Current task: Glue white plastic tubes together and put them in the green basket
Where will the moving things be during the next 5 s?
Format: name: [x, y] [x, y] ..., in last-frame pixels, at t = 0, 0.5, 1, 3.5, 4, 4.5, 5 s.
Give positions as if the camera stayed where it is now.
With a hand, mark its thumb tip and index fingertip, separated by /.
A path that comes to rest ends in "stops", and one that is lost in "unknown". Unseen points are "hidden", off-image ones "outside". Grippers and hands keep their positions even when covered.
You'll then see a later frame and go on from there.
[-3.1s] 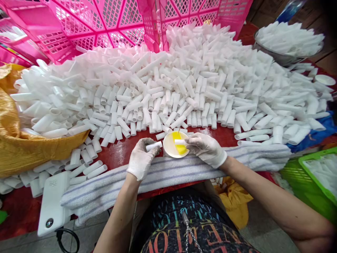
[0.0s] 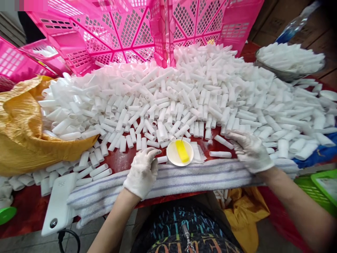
white plastic tube: [161, 160] [158, 153] [161, 151] hidden hidden hidden hidden
white plastic tube: [224, 142] [207, 148] [188, 151] hidden hidden hidden hidden
white plastic tube: hidden [131, 161] [131, 161] [131, 158] [159, 153] [161, 155] [161, 155]
white plastic tube: [220, 154] [220, 154] [220, 154] [219, 137] [196, 147] [192, 151] [187, 155]
left hand: [156, 159]/[160, 152] [161, 155]/[161, 149] [165, 153]/[162, 146] [136, 155]/[128, 150] [160, 151]/[157, 146] [163, 156]/[163, 151] [168, 153]/[163, 151]
right hand: [227, 142]/[220, 138] [209, 149]/[203, 143] [192, 152]/[187, 146] [222, 140]/[220, 136] [201, 144]/[197, 143] unknown

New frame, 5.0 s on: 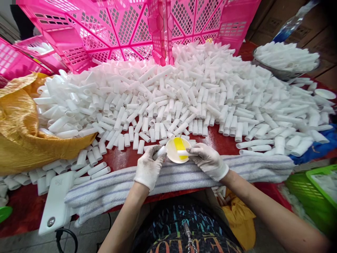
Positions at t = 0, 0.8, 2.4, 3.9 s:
white plastic tube: [160, 152] [177, 161] hidden hidden
white plastic tube: [185, 153] [195, 158] hidden hidden
white plastic tube: hidden [151, 160] [158, 150] [162, 154]
white plastic tube: hidden hidden [213, 129] [188, 158]
left hand: [166, 151]/[162, 148] [185, 164]/[180, 159] [161, 152]/[161, 148] [169, 155]/[164, 151]
right hand: [189, 153]/[186, 151] [197, 155]/[198, 154] [211, 133]/[210, 129] [192, 160]/[194, 159]

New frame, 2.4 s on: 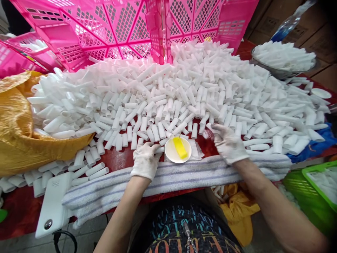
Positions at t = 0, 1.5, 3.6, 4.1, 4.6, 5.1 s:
white plastic tube: [212, 129] [188, 158] hidden hidden hidden hidden
white plastic tube: hidden hidden [208, 136] [184, 145] [186, 149] [187, 156]
left hand: [160, 152]/[160, 148] [168, 155]/[163, 151] [155, 155]/[155, 148] [159, 155]/[160, 150] [159, 153]/[161, 147] [163, 147]/[158, 143]
right hand: [210, 132]/[209, 128] [192, 160]/[193, 159] [205, 136]/[203, 134] [186, 144]/[186, 142] [188, 152]/[185, 145] [190, 157]/[190, 156]

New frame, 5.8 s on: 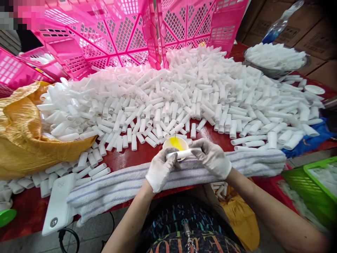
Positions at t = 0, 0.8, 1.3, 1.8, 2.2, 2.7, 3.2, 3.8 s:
white plastic tube: [174, 155] [205, 176] hidden hidden hidden hidden hidden hidden
white plastic tube: [191, 152] [214, 176] hidden hidden hidden hidden hidden hidden
white plastic tube: hidden hidden [152, 135] [152, 148] [156, 151] [155, 148] [156, 150] [176, 160]
white plastic tube: hidden hidden [199, 128] [200, 133] [180, 142] [181, 148] [182, 150] [192, 156]
left hand: [178, 152]/[177, 154] [203, 167]/[205, 175] [150, 146]/[157, 143] [155, 148]/[153, 143] [159, 152]/[159, 146] [159, 148]/[156, 145] [161, 149]/[158, 147] [182, 163]/[180, 157]
right hand: [190, 150]/[190, 151] [219, 163]/[215, 172] [200, 136]/[194, 135] [201, 132]/[195, 127] [182, 138]/[182, 138] [186, 151]/[184, 148] [184, 152]/[182, 148] [194, 149]/[193, 151]

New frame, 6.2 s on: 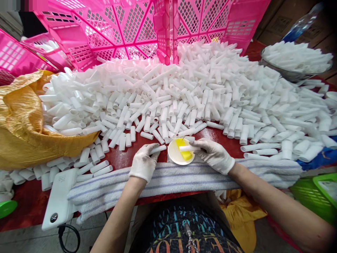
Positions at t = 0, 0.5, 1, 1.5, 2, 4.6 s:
white plastic tube: [189, 146] [189, 152] [191, 160] [200, 156] [204, 162] hidden
white plastic tube: hidden hidden [150, 145] [182, 156] [187, 164] hidden
left hand: [159, 151]/[159, 145] [148, 139]/[153, 134] [155, 144]/[151, 139] [181, 154]/[181, 150] [198, 168]/[191, 158] [121, 159]/[122, 150]

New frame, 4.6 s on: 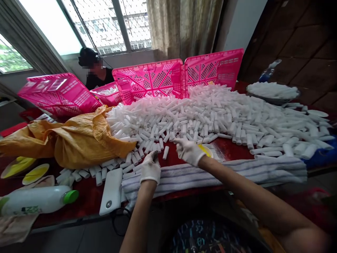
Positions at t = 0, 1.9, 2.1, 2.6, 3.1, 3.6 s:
white plastic tube: [188, 152] [188, 152] [188, 152] [199, 114] hidden hidden
white plastic tube: hidden hidden [207, 153] [209, 155] [210, 157] [216, 149]
white plastic tube: hidden hidden hidden hidden [154, 147] [169, 144]
left hand: [159, 157]/[158, 152] [171, 151]/[171, 145] [176, 154]/[176, 148] [192, 123]/[192, 115] [157, 148]/[153, 146] [174, 144]/[169, 143]

